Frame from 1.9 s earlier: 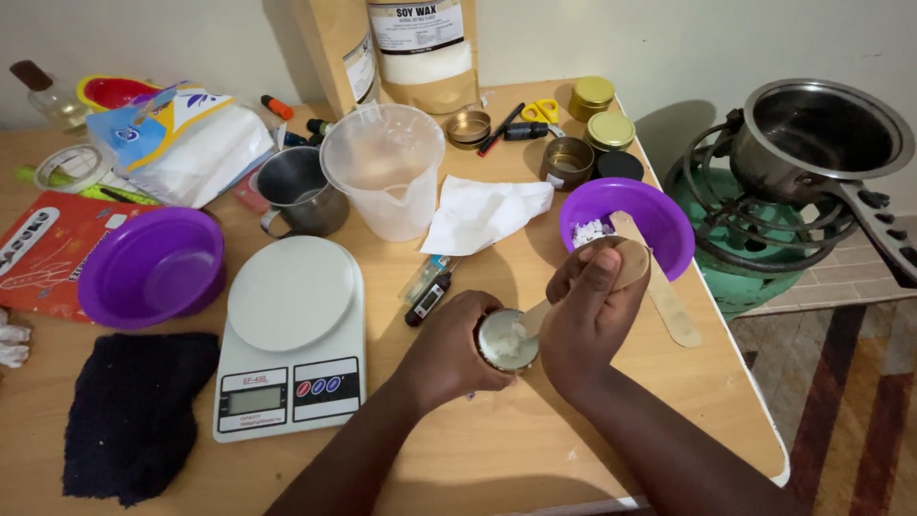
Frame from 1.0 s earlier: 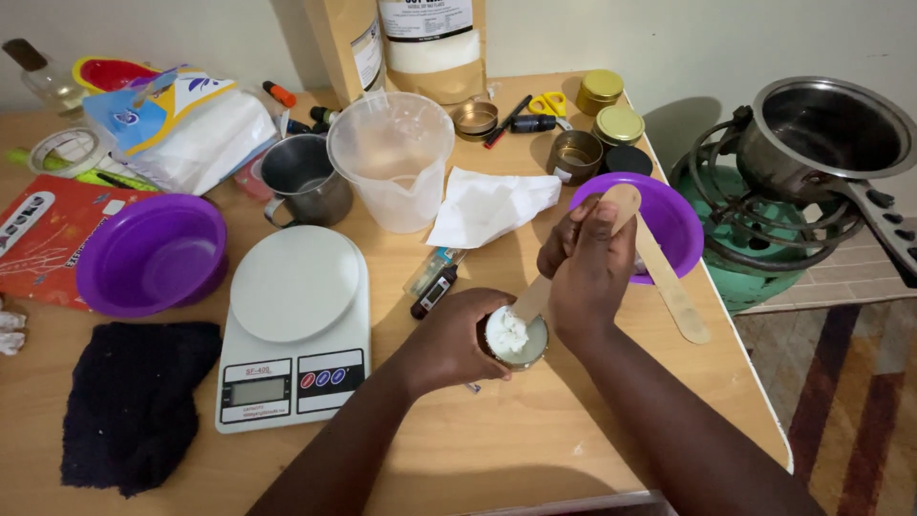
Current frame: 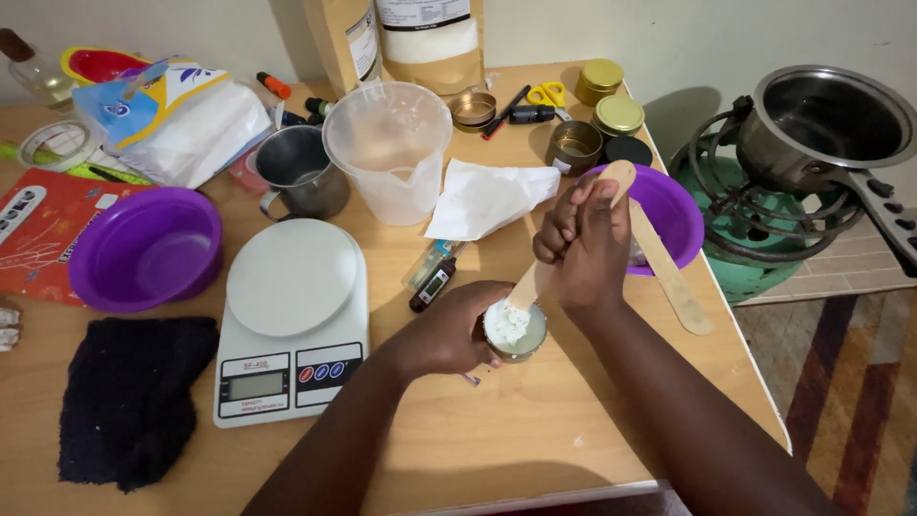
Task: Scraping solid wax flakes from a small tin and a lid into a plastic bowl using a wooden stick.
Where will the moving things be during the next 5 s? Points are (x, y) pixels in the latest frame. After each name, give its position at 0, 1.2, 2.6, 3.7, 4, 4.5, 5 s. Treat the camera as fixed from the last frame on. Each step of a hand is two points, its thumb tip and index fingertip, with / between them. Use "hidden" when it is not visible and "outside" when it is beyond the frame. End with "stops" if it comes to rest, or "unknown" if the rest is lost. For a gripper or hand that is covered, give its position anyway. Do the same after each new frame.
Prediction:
flat wooden stick: (570, 236) (596, 265) (588, 251) (597, 257) (587, 248) (569, 245) (602, 272)
right hand: (617, 183)/(577, 197) (632, 225)/(603, 227) (635, 199)/(600, 209) (643, 216)/(609, 221) (630, 201)/(594, 211) (612, 184)/(575, 204) (643, 235)/(606, 242)

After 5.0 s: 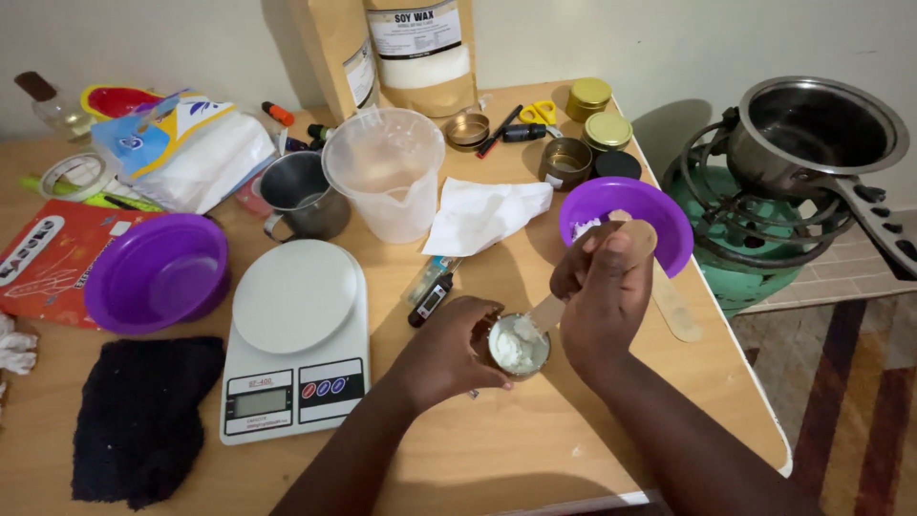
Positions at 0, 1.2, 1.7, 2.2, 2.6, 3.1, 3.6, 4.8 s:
flat wooden stick: (587, 278) (593, 266) (580, 272) (570, 287) (592, 268) stops
left hand: (509, 390)/(504, 307) (524, 417)/(532, 309) (539, 428)/(534, 316) (548, 430)/(538, 299) (515, 406)/(507, 298) (508, 390)/(494, 320) (526, 380)/(494, 321) (496, 351)/(488, 328)
right hand: (624, 242)/(591, 249) (636, 214)/(594, 238) (606, 236)/(571, 258) (591, 255)/(558, 278) (626, 219)/(594, 234) stops

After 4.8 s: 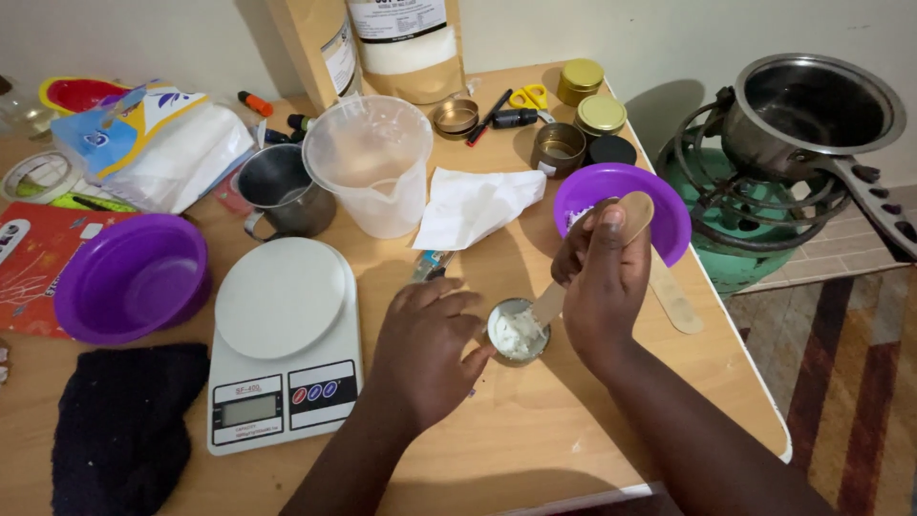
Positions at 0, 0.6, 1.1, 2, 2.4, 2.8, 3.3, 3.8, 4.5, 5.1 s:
flat wooden stick: (589, 261) (579, 272) (576, 273) (587, 261) (575, 258) (570, 257) (569, 251) (577, 266) (592, 263) (579, 248)
left hand: (491, 351)/(481, 328) (499, 361)/(526, 310) (533, 397)/(504, 273) (534, 383)/(524, 310) (530, 382)/(522, 309) (531, 387)/(519, 308) (524, 388)/(517, 304) (522, 408)/(513, 287) (531, 373)/(507, 304) (529, 374)/(513, 302)
right hand: (620, 213)/(589, 226) (596, 233)/(569, 258) (595, 238)/(567, 260) (618, 213)/(589, 219) (602, 211)/(573, 223) (597, 210)/(569, 221) (600, 208)/(568, 220) (606, 223)/(578, 230) (626, 212)/(596, 222) (621, 200)/(582, 212)

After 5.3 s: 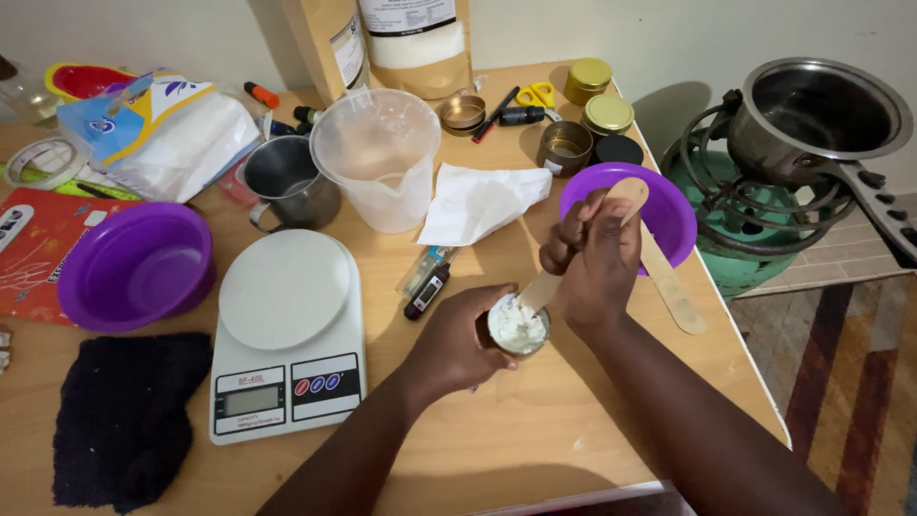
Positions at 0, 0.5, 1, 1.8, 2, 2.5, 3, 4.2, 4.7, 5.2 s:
small metal tin of white wax: (516, 327) (515, 326) (517, 330) (520, 343) (522, 344) (577, 240) (638, 179) (623, 186) (632, 181) (632, 188)
flat wooden stick: (582, 247) (585, 267) (590, 261) (572, 254) (573, 265) (726, 254) (743, 210) (765, 205) stops
left hand: (527, 372)/(518, 290) (535, 364)/(505, 298) (537, 365)/(505, 302) (515, 390)/(519, 315) (522, 390)/(524, 314) (570, 267)/(593, 200) (612, 186)/(662, 140) (598, 181)/(655, 147) (588, 198)/(654, 158) (615, 189)/(658, 151)
right hand: (630, 202)/(589, 213) (627, 228)/(590, 235) (634, 216)/(595, 226) (614, 202)/(574, 218) (611, 221)/(567, 245) (715, 210)/(677, 244) (711, 171)/(698, 204) (758, 162)/(716, 195) (758, 161)/(709, 202) (781, 163)/(730, 192)

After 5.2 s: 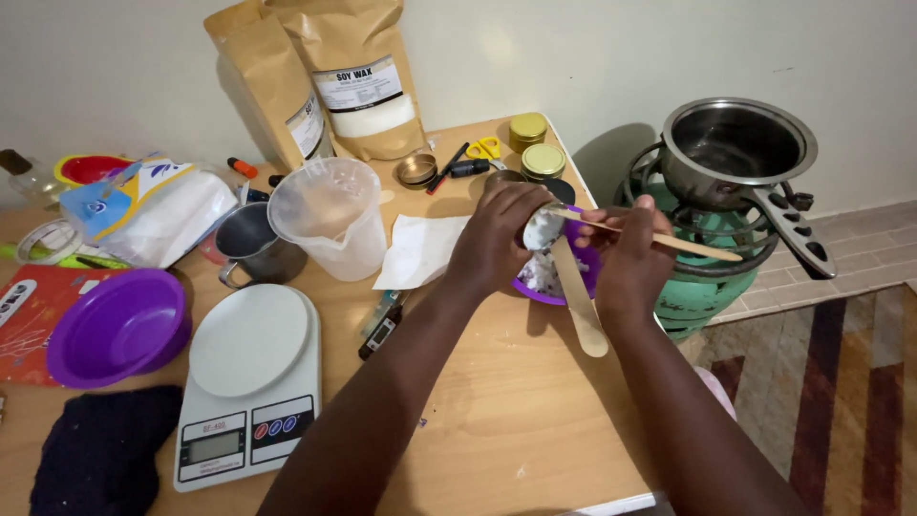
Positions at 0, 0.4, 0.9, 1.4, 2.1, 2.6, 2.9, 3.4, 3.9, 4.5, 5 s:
small metal tin of white wax: (540, 228) (538, 218) (539, 224) (546, 223) (546, 216) (545, 211) (465, 228) (414, 352) (369, 358) stops
flat wooden stick: (643, 234) (622, 238) (648, 242) (641, 245) (644, 227) (654, 222) (645, 224) (635, 231) (630, 223) (629, 224) (593, 233)
flat wooden stick: (577, 295) (577, 295) (577, 295) (577, 295) (577, 295) (577, 295) (577, 295) (577, 295) (571, 289) (482, 265) (472, 266)
left hand: (527, 230)/(552, 196) (519, 218)/(549, 190) (514, 235)/(549, 196) (520, 231)/(558, 191) (537, 221)/(567, 198) (519, 211)/(552, 183) (482, 253)/(448, 202) (426, 379)/(417, 322) (583, 330)/(594, 311) (445, 268)/(444, 257) (440, 269)/(439, 259)
right hand: (645, 200)/(610, 227) (611, 200)/(582, 240) (642, 204)/(610, 234) (620, 199)/(588, 229) (653, 194)/(606, 224) (670, 183)/(626, 222) (653, 189)/(616, 226) (634, 198)/(598, 227) (656, 203)/(599, 216) (644, 207)/(601, 214) (594, 213)/(566, 227)

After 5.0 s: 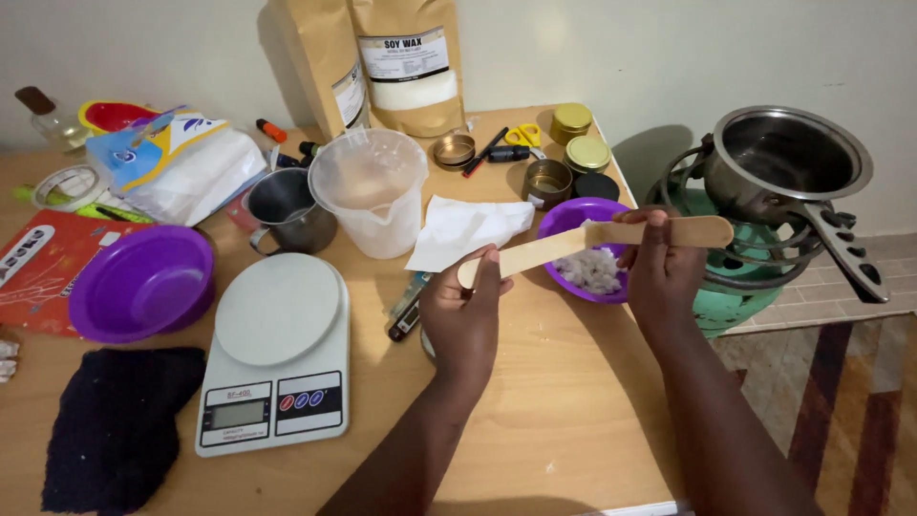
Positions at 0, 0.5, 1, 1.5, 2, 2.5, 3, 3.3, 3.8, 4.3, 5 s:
flat wooden stick: (658, 232) (654, 237) (650, 240) (654, 237) (641, 239) (649, 242) (658, 238) (653, 241) (675, 233) (665, 238) (680, 228)
left hand: (494, 255)/(492, 245) (512, 274)/(506, 255) (511, 272)/(505, 256) (494, 262)/(490, 246) (498, 265)/(492, 249) (506, 271)/(500, 255) (506, 267)/(497, 251) (510, 273)/(502, 256) (503, 266)/(495, 249) (505, 269)/(498, 253) (498, 264)/(492, 247)
right hand: (663, 212)/(626, 224) (656, 218)/(620, 234) (657, 222)/(619, 235) (661, 218)/(624, 229) (637, 220)/(611, 234) (652, 222)/(616, 236) (664, 219)/(627, 232) (658, 221)/(620, 236) (671, 213)/(649, 220) (646, 219)/(637, 238) (686, 222)/(662, 207)

